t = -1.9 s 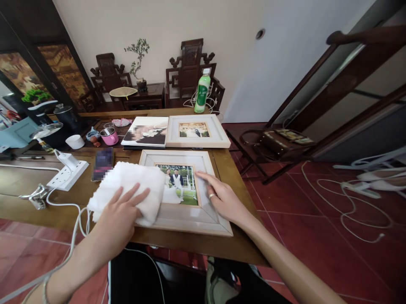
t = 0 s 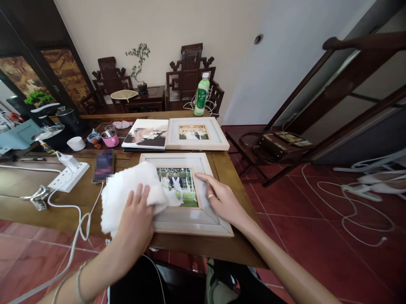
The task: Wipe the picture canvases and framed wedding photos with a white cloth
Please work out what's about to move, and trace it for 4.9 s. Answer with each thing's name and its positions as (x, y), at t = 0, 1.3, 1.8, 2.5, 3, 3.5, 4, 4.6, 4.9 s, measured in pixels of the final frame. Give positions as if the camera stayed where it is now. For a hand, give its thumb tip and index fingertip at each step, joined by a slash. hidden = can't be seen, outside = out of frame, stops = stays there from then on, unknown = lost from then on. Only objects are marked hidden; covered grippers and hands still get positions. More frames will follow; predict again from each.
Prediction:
white cleaning cloth: (133, 195) (134, 161) (130, 214) (179, 156) (180, 180) (178, 215) (158, 205) (140, 197) (142, 171)
left hand: (146, 219)/(151, 210) (137, 173)/(148, 173) (136, 237)/(156, 228) (189, 170)/(193, 168) (193, 203)/(200, 198) (190, 256)/(198, 244) (160, 237)/(175, 234) (145, 226)/(159, 223) (146, 191)/(160, 186)
right hand: (208, 191)/(194, 175) (210, 190)/(196, 175) (210, 191)/(196, 176) (210, 195)/(195, 177) (211, 181)/(202, 171) (203, 186)/(193, 176) (203, 190)/(191, 176) stops

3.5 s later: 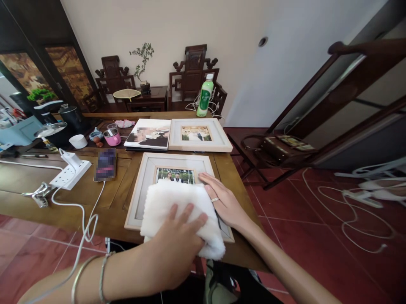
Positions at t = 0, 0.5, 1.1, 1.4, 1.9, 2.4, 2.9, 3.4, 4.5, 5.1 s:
white cleaning cloth: (181, 216) (160, 205) (143, 197) (145, 171) (152, 213) (143, 160) (144, 221) (141, 161) (148, 163) (141, 212)
left hand: (192, 258)/(200, 246) (163, 237)/(177, 235) (147, 226)/(161, 223) (148, 191)/(163, 186) (153, 247)/(171, 240) (147, 177)/(160, 168) (151, 244)/(164, 246) (141, 176)/(156, 168) (154, 178)/(165, 171) (149, 234)/(163, 224)
right hand: (206, 187)/(196, 177) (206, 191)/(194, 177) (204, 190)/(193, 180) (205, 191)/(193, 180) (209, 194)/(194, 179) (212, 197)/(195, 180) (211, 197)/(195, 180) (213, 198)/(195, 181) (214, 198)/(195, 189) (213, 197)/(195, 187)

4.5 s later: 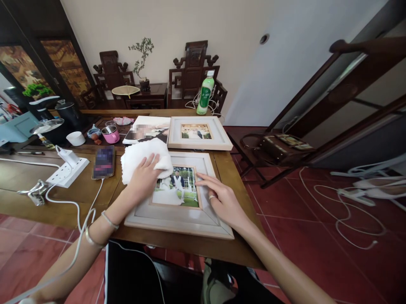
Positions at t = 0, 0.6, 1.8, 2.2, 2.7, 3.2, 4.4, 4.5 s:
white cleaning cloth: (146, 160) (139, 210) (152, 194) (157, 156) (174, 201) (166, 177) (167, 152) (168, 156)
left hand: (153, 176)/(164, 169) (147, 232)/(162, 222) (166, 215)/(178, 210) (169, 172)/(178, 166) (184, 222)/(198, 219) (173, 198)/(184, 198) (172, 167)/(179, 167) (175, 171)/(182, 169)
right hand: (212, 195)/(194, 187) (212, 195)/(194, 184) (212, 195)/(195, 184) (212, 197)/(195, 184) (205, 189)/(193, 182) (205, 189)/(192, 178) (211, 196)/(194, 180) (211, 194)/(195, 180)

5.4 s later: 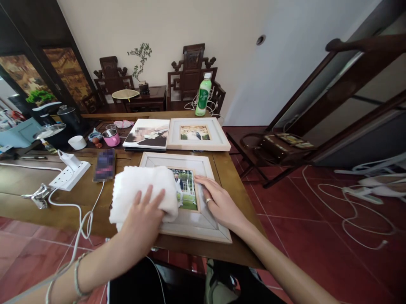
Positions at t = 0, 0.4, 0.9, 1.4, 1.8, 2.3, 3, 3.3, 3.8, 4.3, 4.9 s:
white cleaning cloth: (145, 195) (139, 168) (131, 218) (142, 162) (138, 215) (146, 161) (146, 181) (149, 159) (172, 218) (160, 165) (155, 190)
left hand: (154, 219)/(163, 216) (145, 187)/(155, 182) (136, 243)/(153, 240) (142, 175)/(159, 170) (132, 239)/(156, 240) (141, 177)/(156, 175) (150, 196)/(166, 190) (158, 171)/(166, 165) (184, 250)/(198, 239) (167, 180)/(178, 174) (166, 211)/(173, 204)

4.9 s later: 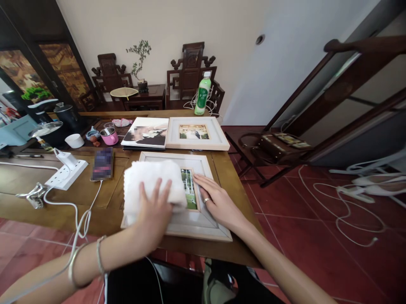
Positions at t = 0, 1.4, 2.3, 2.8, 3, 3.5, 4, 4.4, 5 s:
white cleaning cloth: (153, 189) (141, 164) (152, 159) (165, 191) (173, 161) (179, 208) (153, 177) (169, 158) (127, 187)
left hand: (164, 210)/(172, 204) (148, 180)/(157, 174) (159, 176)/(170, 169) (173, 218)/(189, 206) (180, 181)/(189, 174) (192, 245)/(197, 234) (162, 196)/(171, 190) (175, 176)/(185, 174) (139, 206)/(144, 203)
right hand: (201, 191)/(189, 178) (203, 191)/(189, 178) (205, 192)/(191, 179) (203, 188)/(193, 175) (210, 182)/(205, 167) (207, 183)/(199, 174) (197, 192)/(188, 182) (210, 203)/(188, 185) (209, 195)/(190, 180)

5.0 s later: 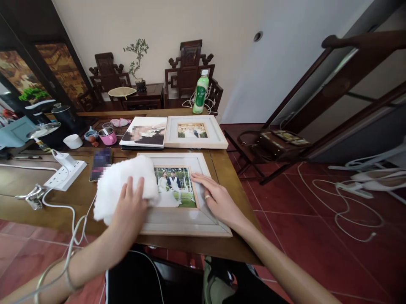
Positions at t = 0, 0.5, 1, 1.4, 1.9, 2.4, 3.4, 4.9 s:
white cleaning cloth: (126, 187) (133, 171) (141, 172) (141, 202) (145, 161) (143, 161) (156, 171) (174, 190)
left hand: (138, 205)/(143, 202) (134, 184)/(149, 176) (148, 194)/(155, 190) (150, 229)/(161, 224) (161, 175)/(160, 175) (151, 175)/(160, 170) (172, 187)/(171, 186) (189, 212)/(192, 208)

